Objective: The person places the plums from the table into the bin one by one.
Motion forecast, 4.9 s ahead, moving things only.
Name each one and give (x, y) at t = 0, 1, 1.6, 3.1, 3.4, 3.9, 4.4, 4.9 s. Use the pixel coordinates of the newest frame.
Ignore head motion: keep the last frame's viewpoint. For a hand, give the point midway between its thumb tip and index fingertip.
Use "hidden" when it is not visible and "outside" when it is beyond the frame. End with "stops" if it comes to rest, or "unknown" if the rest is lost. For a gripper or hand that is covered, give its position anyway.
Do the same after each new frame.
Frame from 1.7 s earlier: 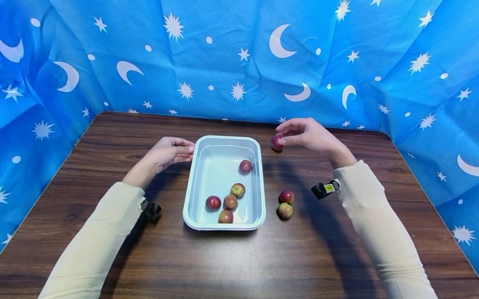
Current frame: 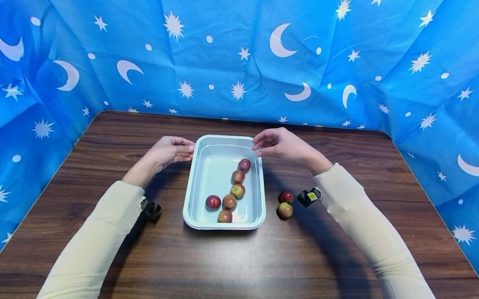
right hand: (251, 148) (263, 148) (273, 154) (286, 183) (286, 187) stops

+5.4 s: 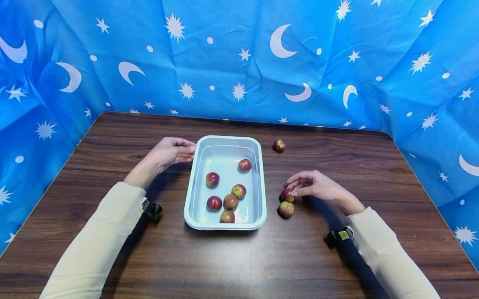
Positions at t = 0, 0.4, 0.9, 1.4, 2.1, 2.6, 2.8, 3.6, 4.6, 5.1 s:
dark red plum: (287, 196) (289, 191) (291, 181) (290, 170) (286, 156) (280, 148) (277, 146) (262, 146) (244, 178) (244, 178)
right hand: (288, 188) (290, 184) (292, 174) (291, 163) (286, 149) (280, 141) (276, 138) (260, 139) (246, 150) (253, 148)

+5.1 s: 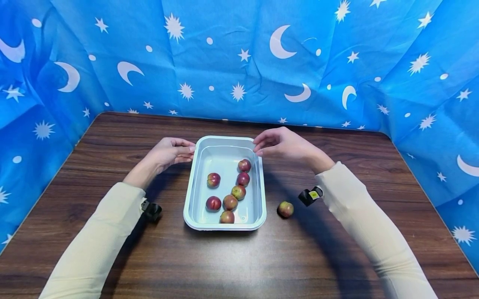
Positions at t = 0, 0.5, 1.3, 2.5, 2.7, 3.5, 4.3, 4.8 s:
red and amber plum: (278, 146) (278, 146) (278, 146) (278, 146) (278, 146) (279, 145) (282, 148) (287, 149)
right hand: (253, 148) (264, 145) (281, 140) (286, 139) (284, 140) (278, 142) (281, 145) (286, 146)

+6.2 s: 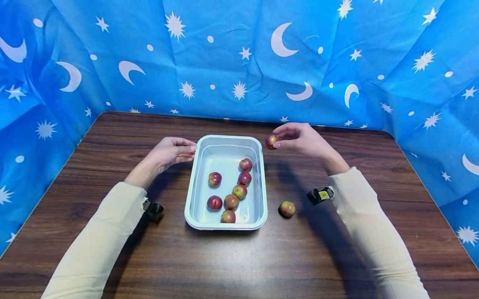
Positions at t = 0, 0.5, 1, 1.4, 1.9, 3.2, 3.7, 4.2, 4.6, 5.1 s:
red and amber plum: (272, 142) (259, 148) (249, 166) stops
right hand: (272, 139) (259, 146) (254, 149) (257, 148) (264, 148) (285, 183) (285, 196) (284, 204) stops

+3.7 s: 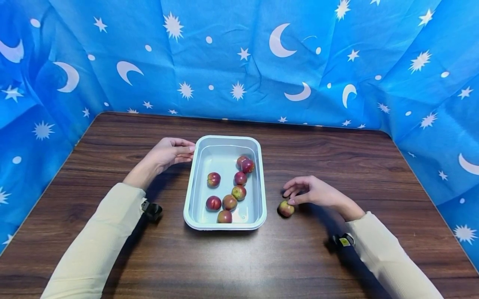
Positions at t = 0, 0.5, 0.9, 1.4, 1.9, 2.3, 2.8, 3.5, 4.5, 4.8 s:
yellow-green and red plum: (286, 208) (286, 210) (287, 211) (288, 211) (288, 196) (288, 185) (286, 175) (281, 162) (268, 147) (257, 147)
right hand: (284, 196) (283, 204) (283, 204) (284, 203) (287, 189) (286, 178) (284, 169) (280, 155) (266, 139) (255, 140)

